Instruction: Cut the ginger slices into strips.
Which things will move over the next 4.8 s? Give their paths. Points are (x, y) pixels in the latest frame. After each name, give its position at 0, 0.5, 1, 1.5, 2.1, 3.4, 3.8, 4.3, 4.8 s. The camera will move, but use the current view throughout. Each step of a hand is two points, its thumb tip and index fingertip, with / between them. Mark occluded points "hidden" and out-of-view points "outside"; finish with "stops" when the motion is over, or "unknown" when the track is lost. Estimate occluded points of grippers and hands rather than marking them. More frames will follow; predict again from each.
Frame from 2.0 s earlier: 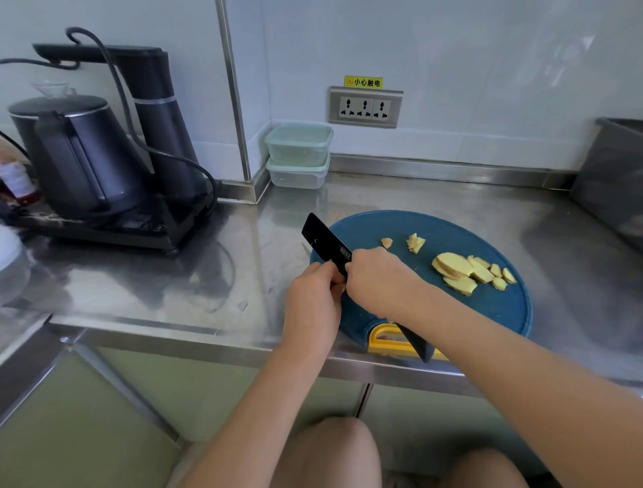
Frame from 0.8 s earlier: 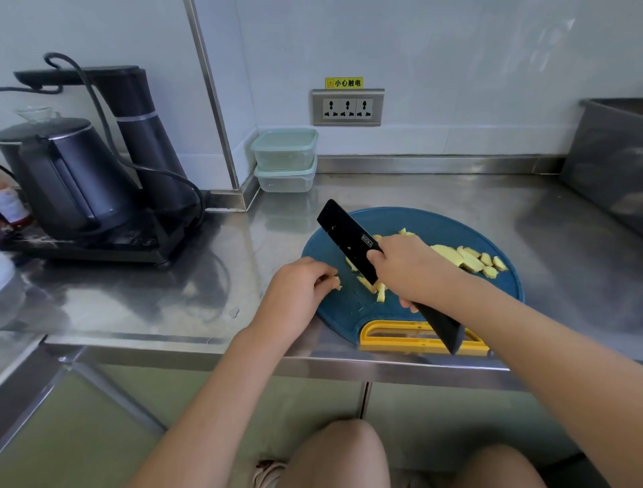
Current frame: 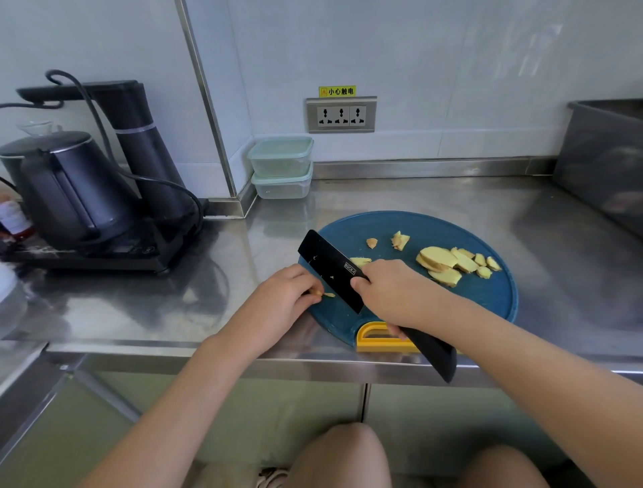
black kitchen knife: (344, 278) (351, 269) (344, 272) (331, 280) (331, 282) (332, 280) (321, 271) (349, 262) (327, 279)
left hand: (316, 294)/(320, 292) (314, 291)/(316, 288) (325, 303)/(334, 285) (324, 306)/(324, 304) (322, 306)/(325, 304) (321, 306)/(326, 303) (321, 307)/(323, 307) (322, 302)/(319, 298) (318, 303)/(323, 300)
right hand: (354, 274)/(366, 294) (362, 270)/(369, 285) (354, 271)/(363, 289) (343, 277)/(355, 296) (342, 280)/(352, 297) (348, 287)/(343, 297) (336, 292)/(335, 291) (361, 260)/(372, 283) (338, 278)/(349, 297)

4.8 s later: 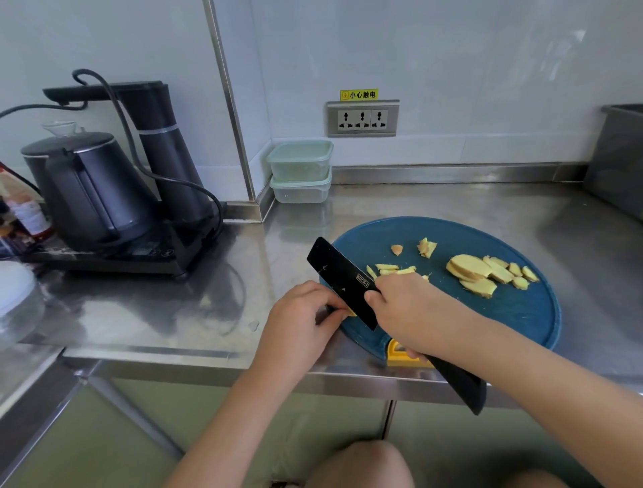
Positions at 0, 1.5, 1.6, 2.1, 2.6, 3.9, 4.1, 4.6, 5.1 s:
black kitchen knife: (355, 287) (378, 276) (394, 270) (461, 247) (489, 273) (545, 227) (546, 222) (551, 216) (562, 223)
left hand: (344, 312)/(349, 309) (347, 302)/(347, 303) (353, 299)/(350, 302) (363, 258)/(368, 231) (522, 300)/(502, 245) (480, 298)/(478, 289) (433, 293)/(423, 278) (478, 281)/(503, 248) (479, 288)/(499, 263)
right hand: (367, 287)/(378, 306) (389, 281)/(402, 302) (409, 276)/(416, 294) (487, 250)/(505, 243) (484, 265)/(508, 245) (561, 248)/(596, 255) (561, 245)/(600, 255) (565, 242)/(601, 249) (580, 247)/(609, 256)

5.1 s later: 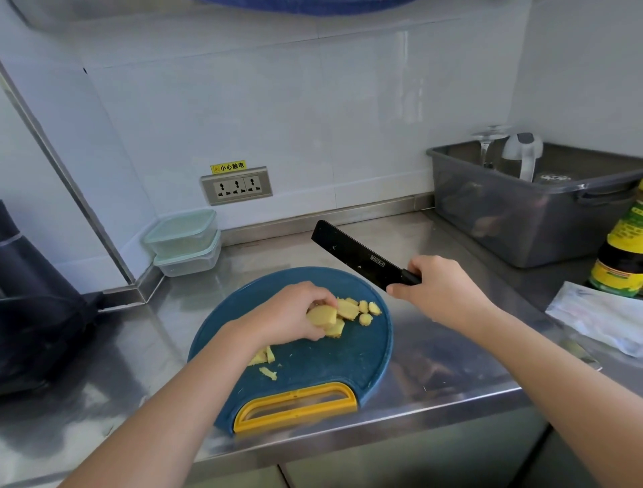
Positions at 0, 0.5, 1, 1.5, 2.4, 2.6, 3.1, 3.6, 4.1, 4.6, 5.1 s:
black kitchen knife: (372, 267) (379, 272) (367, 281) (240, 377) (270, 344) (260, 348) (245, 358) (245, 360) (246, 359) (245, 361) (233, 354)
stack of large ginger slices: (321, 316) (329, 325) (293, 323) (168, 350) (236, 368) (235, 364) (229, 371) (228, 372) (231, 372) stops
pile of ginger strips: (261, 356) (261, 356) (261, 356) (247, 342) (281, 315) stops
left hand: (327, 334)/(343, 306) (338, 342)/(344, 316) (300, 343)/(305, 316) (173, 359)/(174, 342) (243, 364)/(239, 344) (248, 378)/(229, 338) (238, 373)/(232, 347) (239, 378)/(227, 350) (241, 380)/(231, 366) (242, 383)/(228, 372) (243, 376)/(232, 366)
right hand: (386, 285)/(409, 288) (397, 291)/(418, 294) (374, 294)/(388, 308) (255, 376)/(268, 386) (282, 342)/(295, 352) (270, 343)/(287, 352) (258, 360)/(270, 362) (268, 370)/(269, 367) (257, 361)/(272, 363) (257, 363)/(274, 363) (245, 359)/(264, 361)

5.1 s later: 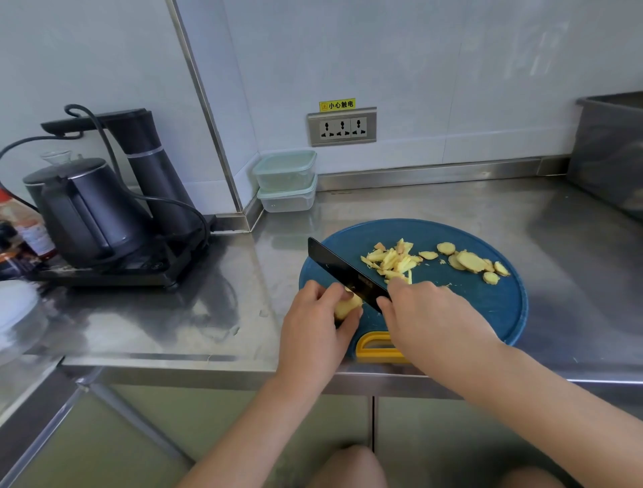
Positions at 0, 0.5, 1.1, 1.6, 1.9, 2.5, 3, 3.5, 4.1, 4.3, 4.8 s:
black kitchen knife: (360, 283) (358, 284) (346, 283) (339, 279) (351, 276) (358, 280) (358, 281) (353, 283) (336, 281) (329, 276) (359, 268)
left hand: (363, 307)/(351, 296) (362, 308)/(351, 298) (361, 311)/(350, 299) (355, 317)/(346, 307) (356, 317)/(350, 301) (355, 314)/(347, 303) stops
right hand: (376, 289)/(388, 296) (373, 291)/(386, 296) (373, 300)/(372, 300) (365, 298)/(363, 301) (367, 278)/(377, 294) (375, 281)/(387, 294) (373, 283)/(387, 297) (369, 288)/(384, 298) (359, 295)/(367, 296) (355, 280)/(356, 292) (376, 271)/(397, 287)

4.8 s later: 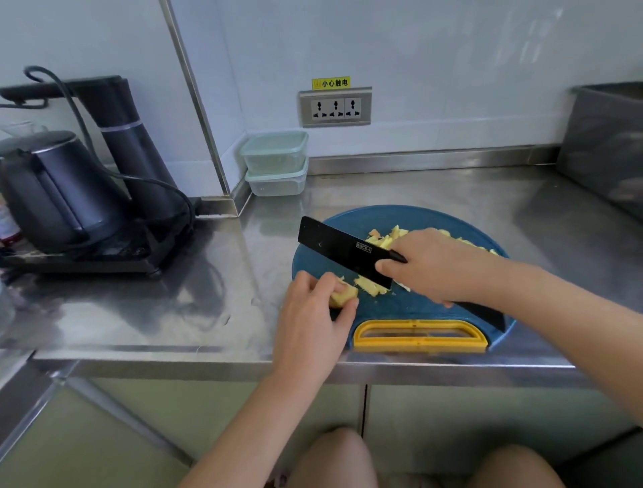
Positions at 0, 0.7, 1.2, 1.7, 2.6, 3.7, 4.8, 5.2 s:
black kitchen knife: (358, 256) (348, 265) (349, 267) (344, 268) (319, 263) (346, 268) (326, 270) (330, 269)
left hand: (358, 299)/(345, 293) (355, 303)/(340, 282) (356, 303)/(339, 281) (355, 301)/(340, 279) (347, 303)/(340, 284) (353, 300)/(338, 277) (353, 301)/(339, 286) (355, 306)/(342, 281)
right hand: (375, 258)/(397, 275) (367, 263)/(389, 279) (367, 263)/(388, 281) (366, 262)/(380, 281) (349, 278)/(349, 286) (367, 263)/(387, 288) (350, 277)/(366, 293) (354, 264)/(357, 275)

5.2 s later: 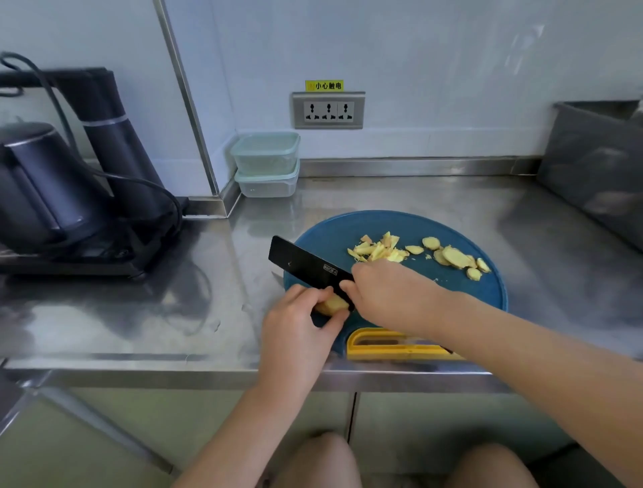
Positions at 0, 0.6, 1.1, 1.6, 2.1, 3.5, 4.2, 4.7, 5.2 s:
black kitchen knife: (323, 275) (354, 263) (355, 252) (337, 272) (337, 273) (317, 276) (337, 266) (343, 266) (336, 276)
left hand: (348, 313)/(336, 287) (345, 308)/(333, 288) (346, 310)/(332, 292) (344, 309)/(330, 298) (345, 310)/(331, 299) (340, 311)/(329, 298) (344, 311)/(330, 302) (341, 309)/(329, 298) (340, 309)/(330, 305)
right hand: (348, 271)/(350, 281) (373, 264)/(379, 259) (375, 255)/(384, 275) (357, 272)/(371, 287) (357, 273)/(369, 290) (346, 292)/(352, 296) (357, 272)/(362, 282) (361, 269)/(370, 283) (357, 279)/(365, 290)

